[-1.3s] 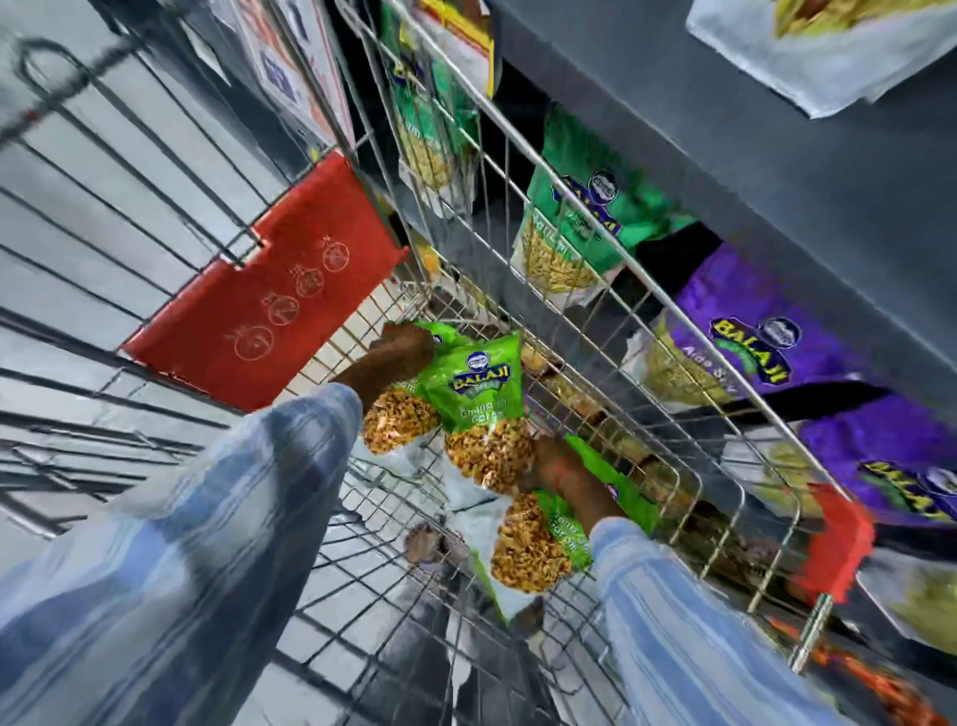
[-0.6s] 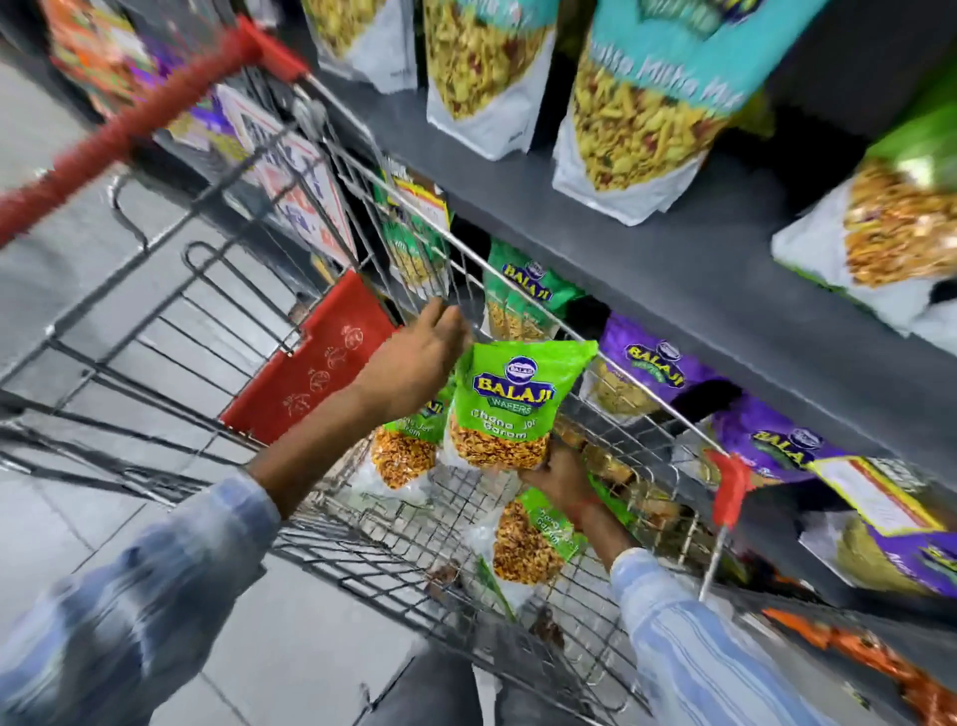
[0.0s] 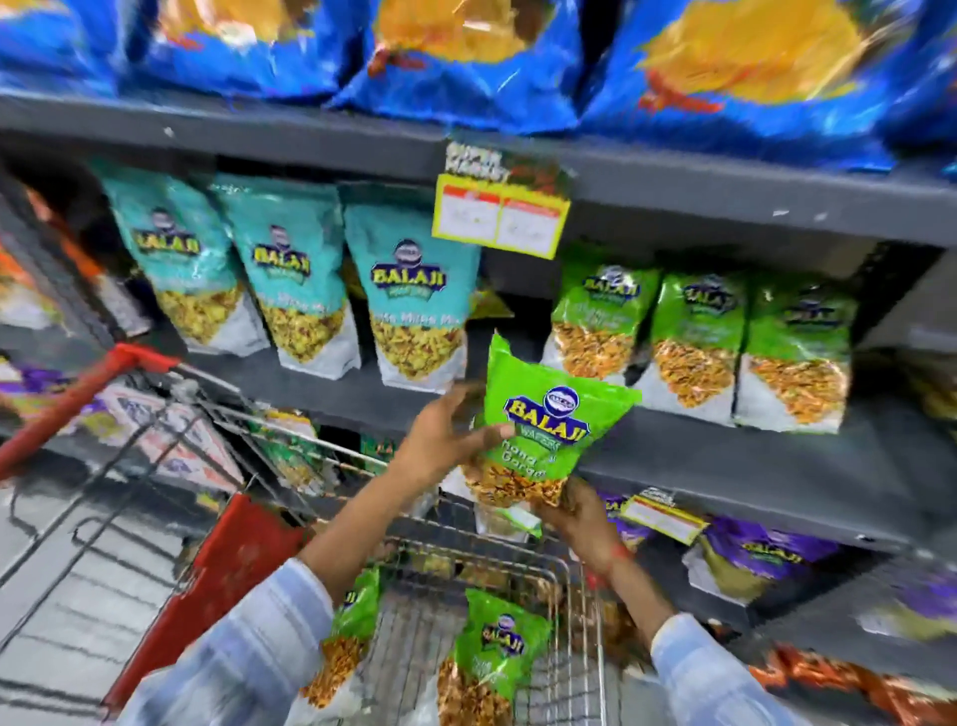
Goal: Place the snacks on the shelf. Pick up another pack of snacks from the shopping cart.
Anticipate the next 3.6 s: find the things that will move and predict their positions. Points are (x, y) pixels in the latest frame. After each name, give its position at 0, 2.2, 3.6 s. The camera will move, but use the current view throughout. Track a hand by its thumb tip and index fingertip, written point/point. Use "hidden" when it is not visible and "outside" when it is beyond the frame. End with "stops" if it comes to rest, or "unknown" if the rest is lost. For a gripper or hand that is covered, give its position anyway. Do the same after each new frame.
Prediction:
green Balaji Chana Jor Garam snack pack: (535, 434) hidden (547, 338)
green Balaji Chana Jor Garam snack pack: (486, 666) (478, 665) (649, 354)
left hand: (510, 432)/(503, 391) (476, 626)/(455, 643) (615, 339)/(601, 323)
right hand: (537, 504)/(540, 477) (474, 723)/outside (666, 411)/(661, 411)

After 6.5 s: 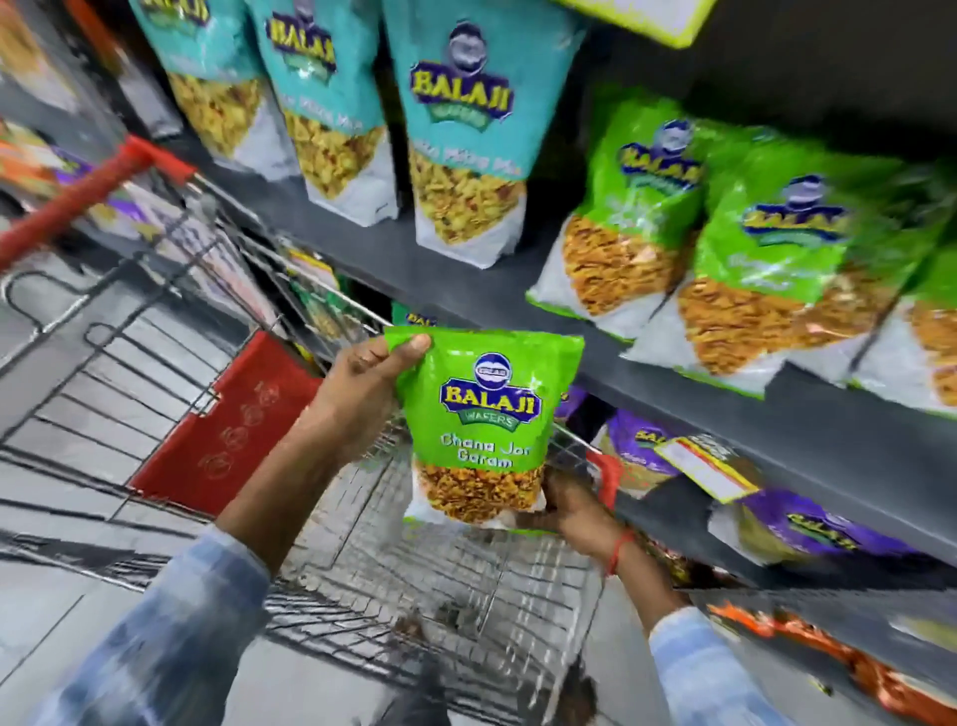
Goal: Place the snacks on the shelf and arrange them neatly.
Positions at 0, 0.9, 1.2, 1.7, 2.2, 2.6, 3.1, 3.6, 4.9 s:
green Balaji Chana Jor Garam snack pack: (770, 269) (770, 269) (770, 269) (770, 269) (770, 269) (770, 269) (770, 269) (770, 269) (854, 312)
green Balaji Chana Jor Garam snack pack: (481, 428) (913, 342) (920, 341) (893, 346) (929, 355) (950, 373) outside outside outside
left hand: (428, 348)/(447, 356) (837, 407)/(844, 335) (862, 375)/(863, 329) outside/(924, 223) outside outside outside/(882, 300) (955, 421)/(901, 363) (830, 198)/(807, 175)
right hand: (509, 518)/(504, 476) (877, 418)/(871, 387) (896, 403)/(909, 394) (857, 423)/(885, 413) (872, 449)/(897, 413) (873, 457)/(901, 413) (897, 457)/(909, 425) outside (797, 391)/(842, 364)

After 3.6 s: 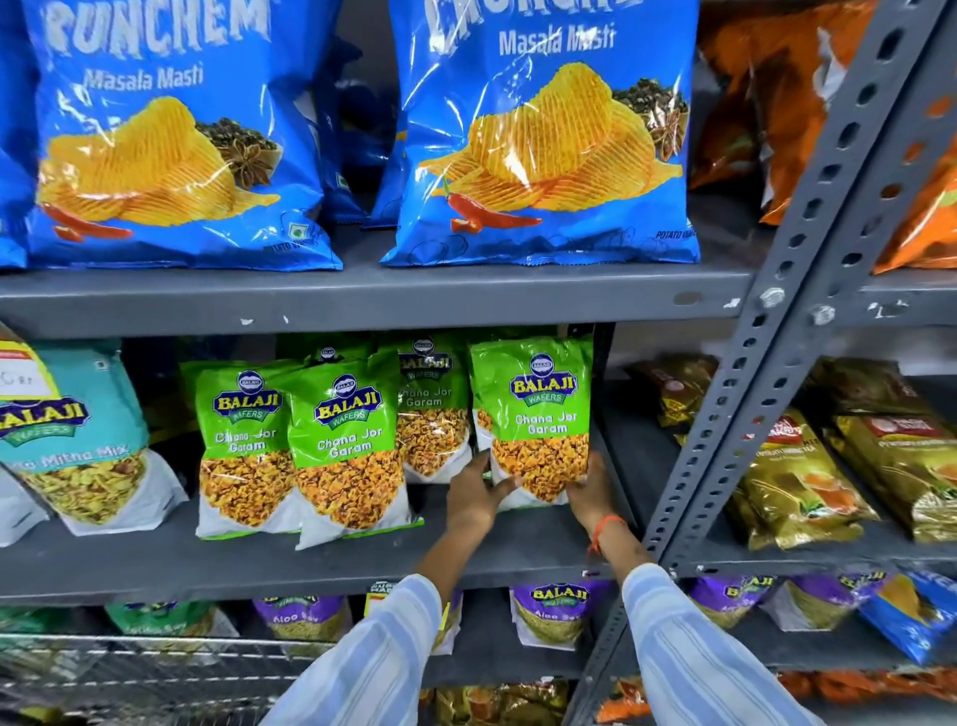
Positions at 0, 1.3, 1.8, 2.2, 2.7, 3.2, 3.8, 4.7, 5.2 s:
green Balaji Chana Jor Garam snack pack: (244, 446) (244, 446) (244, 446) (244, 446) (244, 446) (244, 446) (256, 444) (307, 441) (304, 443)
green Balaji Chana Jor Garam snack pack: (348, 446) (421, 439) (416, 438) (423, 444) (424, 434) stops
left hand: (523, 477)/(492, 450) (347, 385)/(341, 372) (361, 363)/(356, 348) (470, 365)/(466, 362) (416, 457)/(347, 406) (403, 483)/(382, 450) (247, 504)/(202, 479) (241, 374)/(242, 374) (283, 354)/(275, 344)
right hand: (565, 482)/(569, 463) (434, 504)/(453, 470) (437, 508)/(460, 468) (436, 508)/(461, 469) (440, 502)/(458, 464) (440, 496)/(461, 457) (284, 497)/(305, 462) (330, 503)/(359, 461) (339, 505)/(360, 468)

